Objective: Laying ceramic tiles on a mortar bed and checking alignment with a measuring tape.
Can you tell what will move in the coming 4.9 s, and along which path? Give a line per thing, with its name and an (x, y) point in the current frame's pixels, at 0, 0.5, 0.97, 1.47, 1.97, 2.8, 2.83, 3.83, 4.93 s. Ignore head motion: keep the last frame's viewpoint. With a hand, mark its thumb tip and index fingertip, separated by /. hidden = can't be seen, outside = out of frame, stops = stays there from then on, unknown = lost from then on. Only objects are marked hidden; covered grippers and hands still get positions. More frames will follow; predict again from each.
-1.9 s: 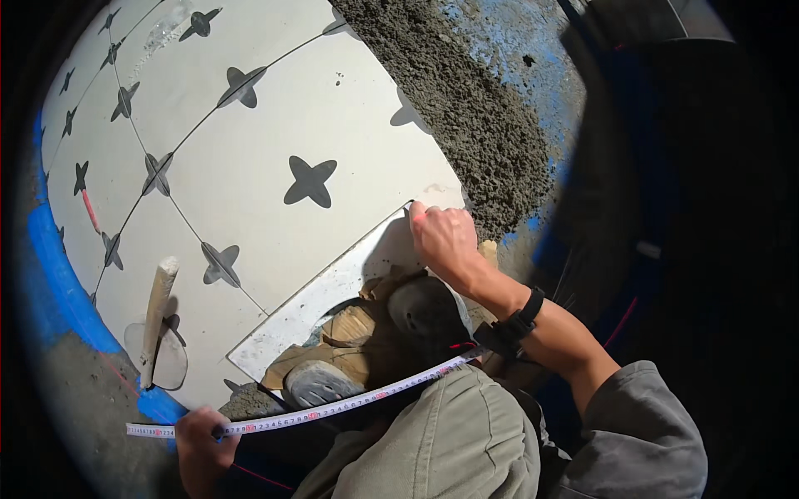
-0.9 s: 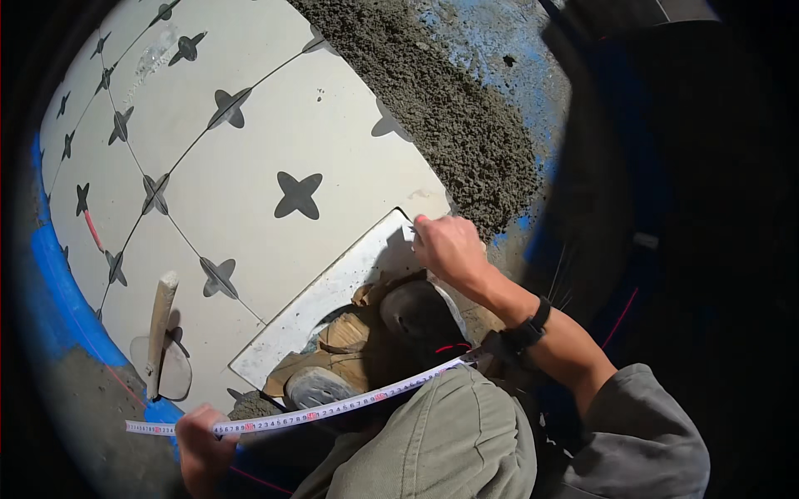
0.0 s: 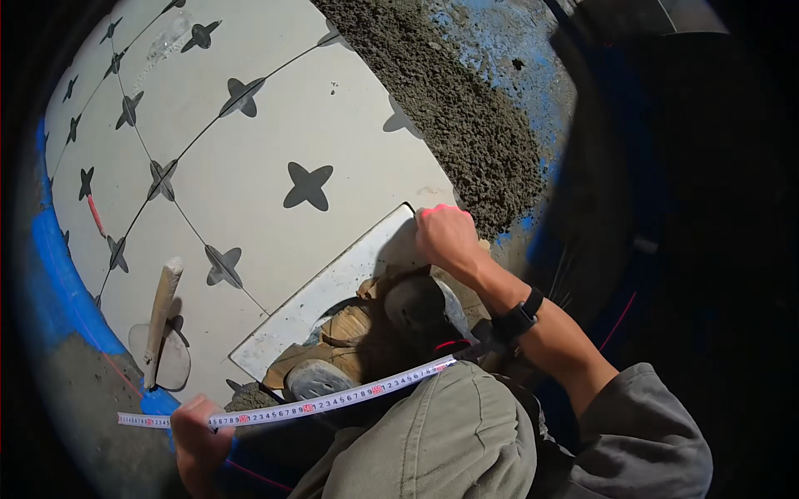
white measuring tape strip: (300, 409) (300, 411) (314, 402) (327, 354) (131, 294) (122, 329) (121, 319) (135, 291) (135, 291)
round tile tamper with wooden handle: (159, 339) (159, 339) (159, 339) (159, 339) (159, 339) (204, 279) (219, 256) (470, 105) (478, 106)
small metal blade tool: (416, 216) (418, 222) (439, 222) (516, 191) hidden hidden hidden hidden hidden
left hand: (226, 422)/(216, 424) (229, 424)/(218, 422) (231, 426)/(222, 426) (201, 429)/(192, 435) (165, 430)/(180, 458) (158, 399)/(155, 403) (156, 396)/(151, 401) (476, 210)/(468, 204) (477, 211)/(469, 210)
right hand: (425, 226)/(430, 229) (431, 230)/(436, 233) (448, 226)/(452, 232) (518, 118)/(516, 130) (554, 39)/(546, 44) (272, 244)/(269, 232) (313, 225)/(306, 211) (507, 154)/(514, 158) (505, 157)/(513, 160)

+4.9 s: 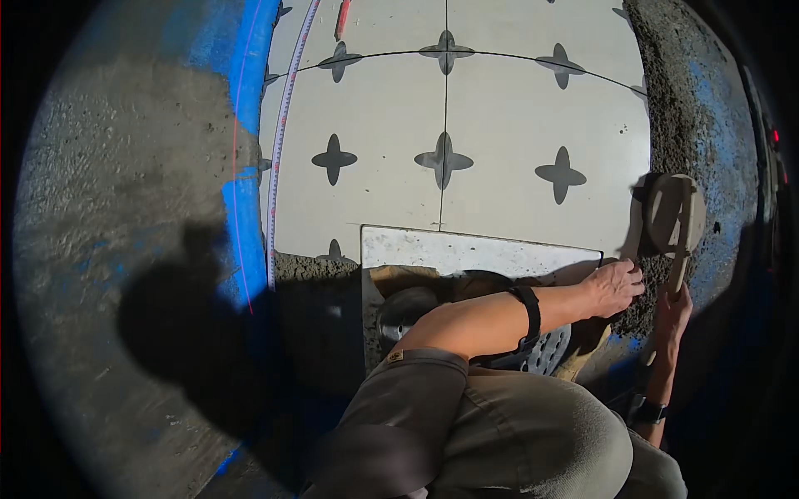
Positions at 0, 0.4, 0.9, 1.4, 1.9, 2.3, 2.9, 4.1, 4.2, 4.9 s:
white measuring tape strip: (281, 125) (281, 125) (281, 125) (281, 125) (281, 125) (281, 125) (303, 93) (292, 104) (289, 105) (282, 103)
round tile tamper with wooden handle: (678, 231) (676, 232) (680, 235) (615, 175) (597, 173) (593, 168) stops
left hand: (620, 301)/(614, 295) (583, 267)/(583, 259) (465, 122)/(456, 90) (474, 126)/(457, 98) (472, 135)/(463, 101) (340, 107)/(319, 94) (277, 119)/(257, 127) (277, 197)/(263, 202) (274, 197)/(263, 203) (294, 173)/(275, 165)
right hand: (664, 283)/(666, 289) (659, 289)/(663, 292) (663, 303)/(665, 308) (620, 268)/(628, 274) (611, 263)/(619, 260) (614, 255)/(619, 252) (658, 174)/(660, 166) (658, 220)/(656, 205) (656, 221)/(654, 206) (650, 219)/(651, 215)

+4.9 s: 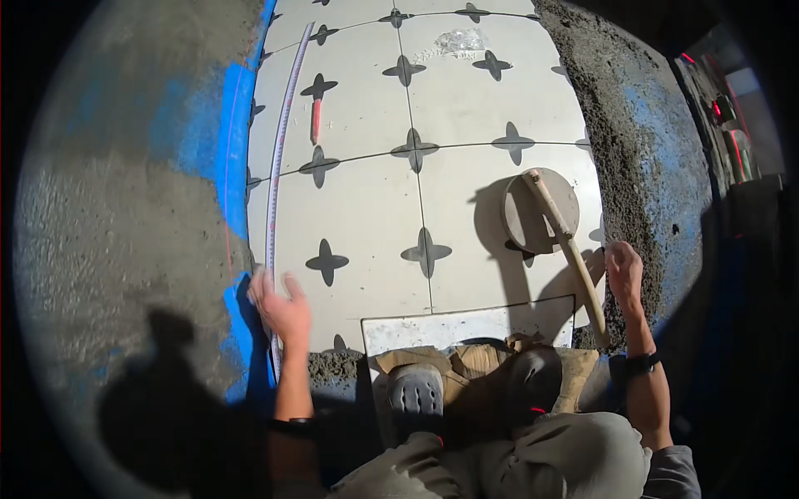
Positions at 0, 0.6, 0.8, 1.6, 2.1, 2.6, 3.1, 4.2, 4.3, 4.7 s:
round tile tamper with wooden handle: (551, 225) (593, 208) (588, 202) (561, 222) (562, 223) (562, 222) (559, 224) (559, 231) (560, 234) (567, 244)
left hand: (288, 277)/(267, 269) (432, 216)/(418, 173) (431, 218)/(419, 178) (393, 269)/(370, 231) (385, 318)/(359, 283) (389, 312)/(375, 284) (422, 309)/(422, 309) (414, 217)/(398, 186) (422, 215)/(406, 182) (426, 212)/(412, 185)
right hand: (608, 251)/(609, 246) (600, 253)/(602, 261) (597, 253)/(600, 260) (576, 265)/(585, 265) (571, 261)/(582, 266) (568, 263)/(580, 262) (600, 269)/(598, 277) (569, 289)/(574, 277) (575, 291)/(581, 280) (581, 303)/(589, 295)

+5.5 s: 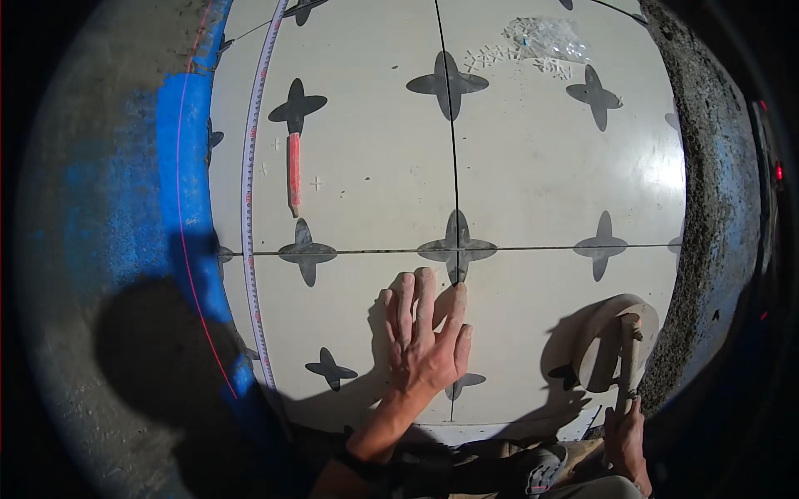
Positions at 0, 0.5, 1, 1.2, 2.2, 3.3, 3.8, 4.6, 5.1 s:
white measuring tape strip: (247, 206) (247, 206) (247, 206) (247, 206) (247, 206) (253, 224) (253, 216) (243, 221) (265, 273)
round tile tamper with wooden handle: (623, 354) (623, 356) (623, 356) (623, 354) (620, 339) (615, 356) (617, 356) (578, 363) (587, 380)
left hand: (467, 326)/(457, 289) (467, 327)/(458, 292) (466, 327)/(458, 292) (466, 325)/(458, 291) (466, 358)/(460, 322) (275, 358)/(261, 353) (275, 341)/(268, 343) (269, 342)/(242, 327) (282, 340)/(254, 331)
right hand: (609, 413)/(626, 398) (609, 414)/(625, 400) (610, 414)/(630, 395) (609, 413)/(625, 399) (612, 379)/(624, 371) (596, 409)/(612, 404) (598, 414)/(608, 409) (572, 424)/(582, 415) (588, 424)/(594, 423)

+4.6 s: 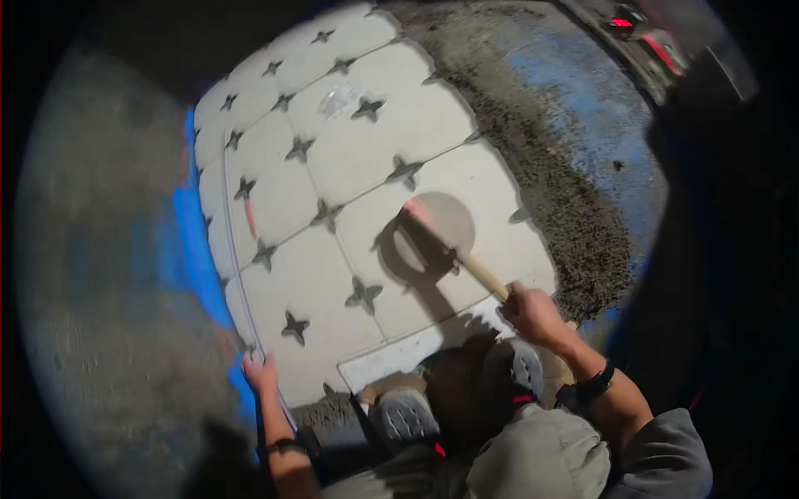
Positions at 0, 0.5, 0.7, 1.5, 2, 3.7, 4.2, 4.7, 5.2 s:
white measuring tape strip: (237, 268) (258, 292) (260, 291) (258, 290) (256, 289) (247, 295) stops
round tile tamper with wooden handle: (447, 243) (444, 246) (447, 245) (359, 278) (313, 314) (313, 314) (313, 314) (305, 320) (291, 270)
left hand: (270, 354)/(249, 348) (275, 340)/(256, 341) (280, 338)/(265, 342) (278, 338)/(270, 345) (277, 341)/(267, 346) (398, 332)/(421, 354) (401, 330)/(425, 353) (369, 368)/(375, 383) (368, 337)/(343, 315)
right hand: (503, 308)/(513, 300) (521, 302)/(531, 301) (528, 302)/(537, 300) (456, 314)/(458, 297) (400, 305)/(418, 299) (335, 207)/(354, 221) (343, 230)/(364, 233) (377, 329)/(368, 304) (380, 304)/(377, 272)

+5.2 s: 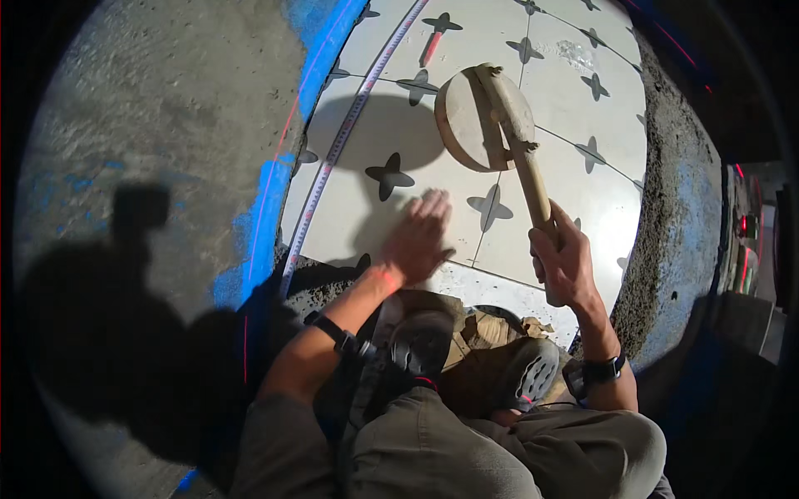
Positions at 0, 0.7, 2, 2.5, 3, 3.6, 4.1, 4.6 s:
white measuring tape strip: (343, 131) (343, 131) (343, 131) (343, 131) (343, 131) (343, 131) (365, 93) (359, 93)
round tile tamper with wooden handle: (497, 131) (425, 250) (434, 243) (443, 245) (514, 189) (532, 206) (599, 231) (591, 240)
left hand: (444, 247)/(439, 208) (396, 301)/(398, 285) (404, 297)/(401, 277) (402, 299)/(398, 279) (466, 270)/(459, 293) (467, 261)/(463, 288) (304, 195)/(279, 195) (306, 189)/(273, 191)
right hand: (531, 234)/(536, 204) (483, 334)/(466, 306) (491, 326)/(470, 303) (490, 323)/(472, 305) (552, 297)/(532, 263) (559, 307)/(542, 282) (583, 319)/(596, 289) (574, 319)/(587, 292)

